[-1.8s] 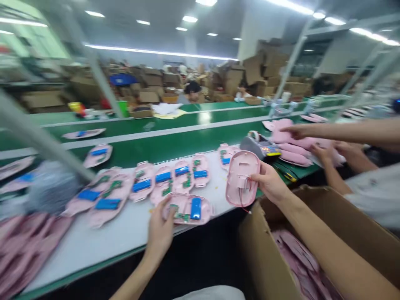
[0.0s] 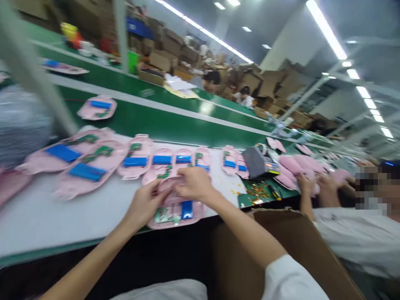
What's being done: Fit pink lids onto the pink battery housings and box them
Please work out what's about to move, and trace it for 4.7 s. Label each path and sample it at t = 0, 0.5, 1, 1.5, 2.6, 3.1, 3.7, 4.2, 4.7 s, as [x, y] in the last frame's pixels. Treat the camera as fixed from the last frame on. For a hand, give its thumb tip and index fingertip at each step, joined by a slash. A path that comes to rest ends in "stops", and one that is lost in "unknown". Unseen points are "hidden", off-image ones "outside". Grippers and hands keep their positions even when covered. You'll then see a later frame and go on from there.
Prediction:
pink lid with red wires: [170, 188] [178, 186] [184, 183] [170, 191] [165, 190] [173, 184] [180, 179] [171, 183] [169, 184]
piece of yellow tape: hidden hidden [266, 179] hidden hidden hidden [171, 179] [162, 185] [160, 189]
right hand: [174, 185]/[177, 183] [274, 171]/[270, 177] [262, 175]/[262, 177] [172, 184]/[173, 185] [179, 178]/[181, 173] [270, 170]/[266, 173] [250, 172]/[250, 174] [172, 200]/[171, 203] [159, 200]/[165, 204]

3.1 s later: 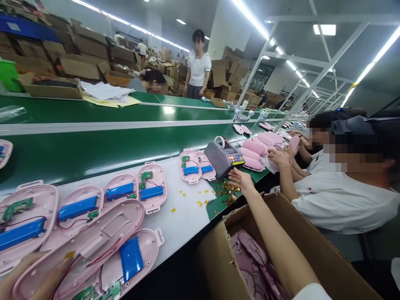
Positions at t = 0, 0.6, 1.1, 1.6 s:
pink lid with red wires: [83, 265] [103, 244] [78, 265] [72, 271]
piece of yellow tape: hidden [82, 254] [57, 281] [52, 292]
right hand: [234, 168]/[232, 172] [208, 186]/[209, 186] [81, 298]/outside outside

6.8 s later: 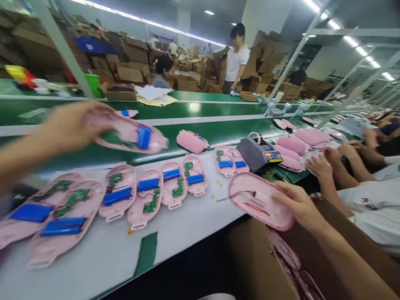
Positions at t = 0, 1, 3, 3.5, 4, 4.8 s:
pink lid with red wires: [259, 201] [215, 215] [166, 207] [166, 217] [171, 218] [167, 204]
pink battery housing: [128, 133] [177, 238] [181, 241] stops
left hand: [114, 124]/[113, 120] [159, 228]/[165, 226] [157, 211]/[150, 211] [159, 217]/[162, 207] [154, 223]/[159, 214] [160, 208]/[159, 203]
right hand: [262, 191]/[259, 192] [221, 209]/[220, 211] [268, 163]/[268, 166] [165, 212]/[170, 216] [163, 209]/[169, 200] [266, 164]/[264, 166]

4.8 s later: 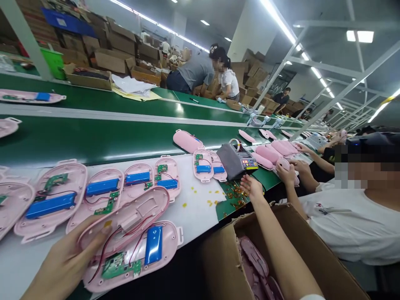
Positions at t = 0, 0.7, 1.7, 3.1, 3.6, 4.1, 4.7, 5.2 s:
pink lid with red wires: [125, 220] [131, 223] [102, 246] [150, 152] stops
pink lid with red wires: hidden hidden hidden hidden hidden hidden [154, 226] [122, 229]
pink battery housing: [6, 127] [6, 127] [6, 127] [12, 110] [131, 259] [142, 253] [127, 270] [127, 270]
piece of yellow tape: [107, 224] [113, 224] [89, 252] hidden hidden hidden hidden hidden
left hand: [111, 226]/[113, 219] [112, 228]/[115, 216] [76, 267]/[100, 241] outside [92, 279]/[108, 246] [95, 260]/[109, 245] [71, 259]/[78, 255] [80, 265]/[93, 260]
right hand: [245, 175]/[243, 176] [213, 192]/[212, 191] [93, 266]/[109, 267] unknown

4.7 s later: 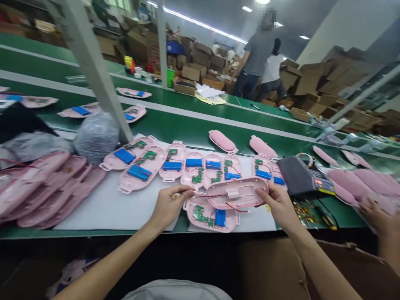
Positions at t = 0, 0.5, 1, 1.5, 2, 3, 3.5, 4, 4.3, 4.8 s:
pink lid with red wires: [238, 193] [217, 186] [213, 193] [212, 187] [209, 189] [203, 194] [205, 186] [212, 184] [206, 185] [202, 189]
piece of yellow tape: hidden hidden hidden hidden hidden [200, 190] [196, 182] [202, 182] [194, 186] [193, 191]
left hand: [193, 190]/[194, 190] [198, 195]/[202, 196] [201, 191]/[191, 184] [202, 185]/[196, 188] unknown
right hand: [257, 189]/[252, 190] [237, 184]/[235, 185] [223, 185]/[225, 174] [285, 177]/[282, 177] [316, 189]/[315, 193] [204, 184]/[210, 176] [325, 185]/[313, 192] [307, 187]/[307, 190] [201, 199]/[197, 203] [192, 199]/[194, 203]

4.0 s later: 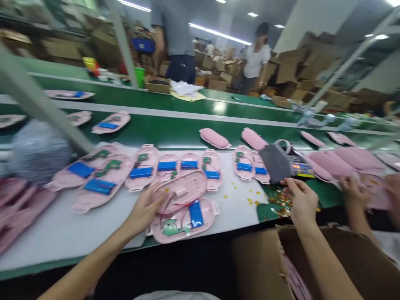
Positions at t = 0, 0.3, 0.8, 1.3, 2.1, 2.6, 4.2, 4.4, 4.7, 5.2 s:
pink lid with red wires: [179, 192] [172, 194] [168, 199] [174, 204] hidden hidden [179, 139] stops
pink battery housing: [111, 122] [111, 122] [111, 122] [111, 122] [125, 125] [134, 127] [175, 234] [164, 226] [163, 244] [157, 253]
pink lid with red wires: hidden hidden hidden hidden hidden hidden hidden [305, 247] [186, 209] [172, 210]
piece of yellow tape: [167, 191] [156, 198] [154, 204] [154, 211] hidden hidden hidden hidden hidden hidden
left hand: [167, 192]/[166, 185] [155, 197]/[162, 194] [149, 205]/[159, 200] [156, 224]/[162, 202] unknown
right hand: [278, 177]/[280, 179] [163, 213]/[161, 217] [154, 214]/[159, 218] [173, 210]/[181, 195] unknown

